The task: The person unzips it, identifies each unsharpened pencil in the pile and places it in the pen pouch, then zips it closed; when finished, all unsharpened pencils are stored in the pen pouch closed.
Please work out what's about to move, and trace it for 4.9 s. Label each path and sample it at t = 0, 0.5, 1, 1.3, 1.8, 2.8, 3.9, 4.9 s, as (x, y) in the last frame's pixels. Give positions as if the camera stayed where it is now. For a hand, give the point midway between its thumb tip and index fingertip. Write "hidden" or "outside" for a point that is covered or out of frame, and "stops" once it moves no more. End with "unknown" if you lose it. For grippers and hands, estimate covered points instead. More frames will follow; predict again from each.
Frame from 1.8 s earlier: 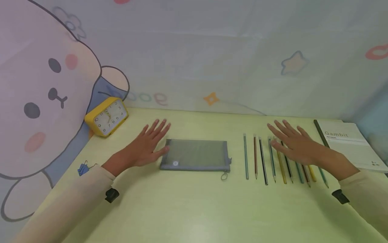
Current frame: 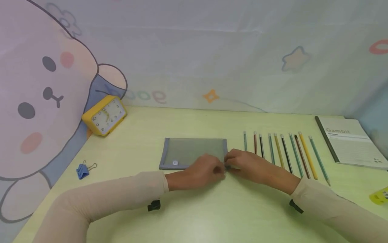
gray mesh pen pouch: (193, 153) (193, 145) (200, 140) (207, 137) (210, 134) (213, 136) (206, 152) (200, 146)
left hand: (221, 172) (213, 153) (202, 146) (191, 141) (168, 131) (196, 137) (205, 148) (202, 143)
right hand: (224, 166) (225, 154) (231, 148) (235, 146) (242, 140) (239, 137) (237, 135) (297, 142)

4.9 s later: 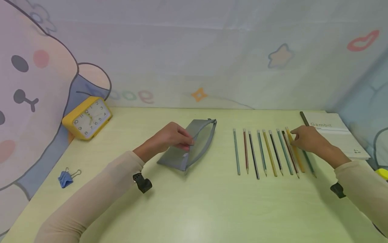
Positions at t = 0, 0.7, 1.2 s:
bright yellow unsharpened pencil: (295, 150) (297, 149) (293, 133)
right hand: (284, 136) (283, 137) (283, 121)

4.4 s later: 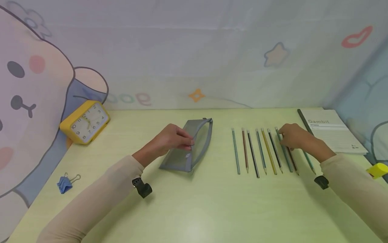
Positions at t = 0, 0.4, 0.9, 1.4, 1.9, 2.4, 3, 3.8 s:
teal unsharpened pencil: (284, 151) (284, 151) (281, 149) (278, 135) (247, 139) (220, 150) hidden hidden
right hand: (273, 135) (273, 140) (272, 145) (267, 126) (239, 128) (214, 138) (199, 135) (203, 134)

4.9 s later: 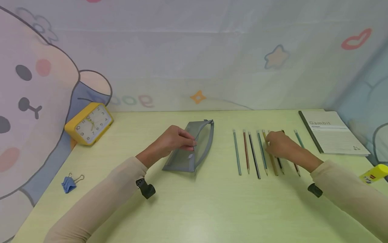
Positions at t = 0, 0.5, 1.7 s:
mustard yellow unsharpened pencil: (270, 154) (268, 150) (240, 140)
right hand: (261, 146) (260, 152) (232, 134)

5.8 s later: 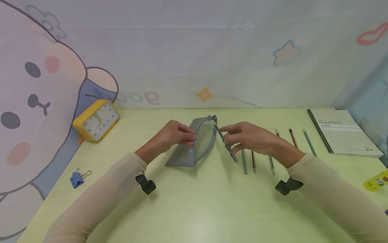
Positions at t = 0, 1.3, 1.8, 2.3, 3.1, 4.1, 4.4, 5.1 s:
teal unsharpened pencil: (244, 159) (244, 159) (244, 159) (244, 159) (230, 139) hidden hidden hidden
right hand: (220, 134) (209, 130) (230, 129) (236, 146) (223, 131) (199, 133) (201, 157) (197, 161)

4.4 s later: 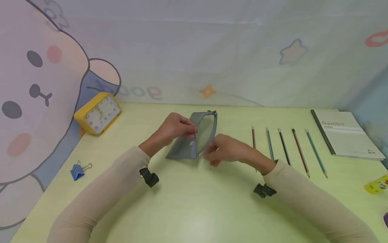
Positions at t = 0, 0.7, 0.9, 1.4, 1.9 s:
left hand: (195, 129) (195, 128) (195, 128) (191, 156) (189, 157)

